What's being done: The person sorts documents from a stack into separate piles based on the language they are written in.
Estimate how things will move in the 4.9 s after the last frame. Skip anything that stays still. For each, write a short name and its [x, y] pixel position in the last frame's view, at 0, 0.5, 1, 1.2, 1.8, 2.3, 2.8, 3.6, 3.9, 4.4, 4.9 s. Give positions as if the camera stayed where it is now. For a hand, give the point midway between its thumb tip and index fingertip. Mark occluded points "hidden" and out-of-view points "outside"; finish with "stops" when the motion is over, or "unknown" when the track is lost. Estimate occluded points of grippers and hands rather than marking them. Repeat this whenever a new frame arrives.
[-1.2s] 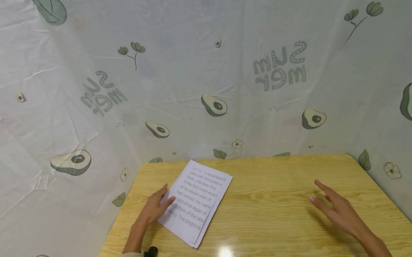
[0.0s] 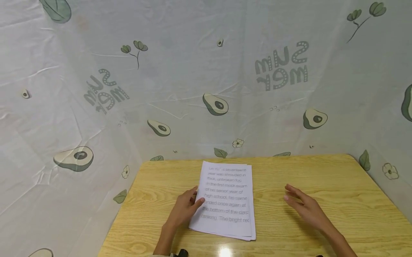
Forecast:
stack of printed papers: [225, 200] [241, 198] stops
sheet with English text: [225, 200] [241, 198] [245, 197] [245, 197] [245, 197] [244, 197] [244, 196] [243, 195] [243, 194] [243, 194] [246, 192]
left hand: [205, 192] [218, 192] [226, 192] [226, 192] [223, 192] [222, 187] [223, 187] [221, 186] stops
right hand: [289, 190] [275, 191] [272, 192] [272, 193] [272, 192] [271, 191] [269, 192] [269, 190] [270, 190] [271, 189] [274, 188]

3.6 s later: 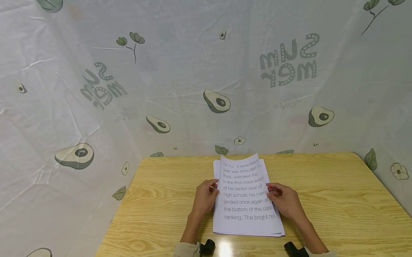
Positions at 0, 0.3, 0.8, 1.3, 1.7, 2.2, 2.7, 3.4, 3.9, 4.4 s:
sheet with English text: [245, 194] [245, 194] [245, 193] [247, 191] [256, 190] [273, 190] [286, 190] [303, 194] [308, 195] [307, 196]
left hand: [222, 185] [221, 185] [221, 184] [223, 183] [231, 182] [245, 182] [259, 182] [274, 184] [279, 185] [280, 187]
right hand: [271, 190] [272, 190] [273, 189] [276, 188] [286, 187] [302, 187] [315, 187] [332, 187] [337, 189] [338, 191]

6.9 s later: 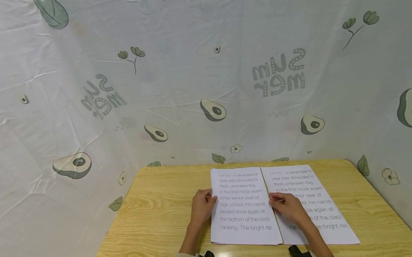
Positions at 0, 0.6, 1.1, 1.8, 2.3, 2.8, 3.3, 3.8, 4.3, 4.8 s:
sheet with English text: [243, 205] [243, 205] [243, 204] [245, 204] [246, 204] [246, 203] [247, 202] [256, 199] [273, 197] [286, 196]
left hand: [218, 193] [220, 194] [221, 194] [221, 195] [222, 195] [222, 194] [222, 193] [230, 191] [246, 190] [258, 189]
right hand: [273, 198] [271, 199] [271, 199] [271, 200] [272, 199] [273, 197] [274, 195] [284, 193] [303, 190] [316, 189]

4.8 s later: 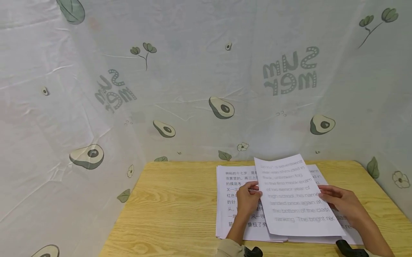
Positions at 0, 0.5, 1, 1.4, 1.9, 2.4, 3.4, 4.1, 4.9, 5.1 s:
sheet with English text: [292, 196] [303, 197] [310, 197] stops
left hand: [263, 187] [274, 187] [281, 187] [283, 188] [282, 187] [263, 186] [228, 185] [225, 191] stops
right hand: [322, 189] [331, 191] [339, 192] [340, 193] [342, 193] [328, 190] [281, 192] [278, 196] stops

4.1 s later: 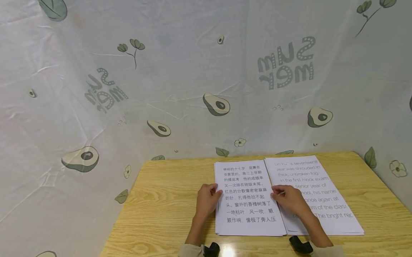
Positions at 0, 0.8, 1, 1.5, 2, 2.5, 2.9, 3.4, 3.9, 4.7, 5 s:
sheet with Chinese text: [247, 197] [247, 198] [247, 198] [247, 197] [246, 197] [238, 194] [226, 194] [214, 194] [204, 195] [190, 197] [189, 198]
left hand: [223, 188] [223, 189] [223, 188] [226, 188] [224, 188] [214, 186] [203, 186] [192, 186] [184, 188] [171, 191] [170, 191]
right hand: [276, 191] [274, 192] [274, 192] [272, 191] [273, 190] [266, 188] [255, 187] [243, 188] [233, 188] [218, 192] [217, 193]

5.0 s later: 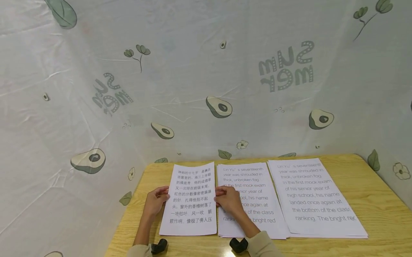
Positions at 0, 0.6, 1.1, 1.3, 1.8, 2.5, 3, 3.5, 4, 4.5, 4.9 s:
left hand: [173, 191] [170, 192] [183, 188] [192, 187] [213, 185] [225, 187] [226, 188] [227, 187] stops
right hand: [218, 194] [220, 193] [239, 191] [249, 190] [270, 188] [278, 191] [276, 191] [275, 191] [274, 191] [274, 190] [278, 188]

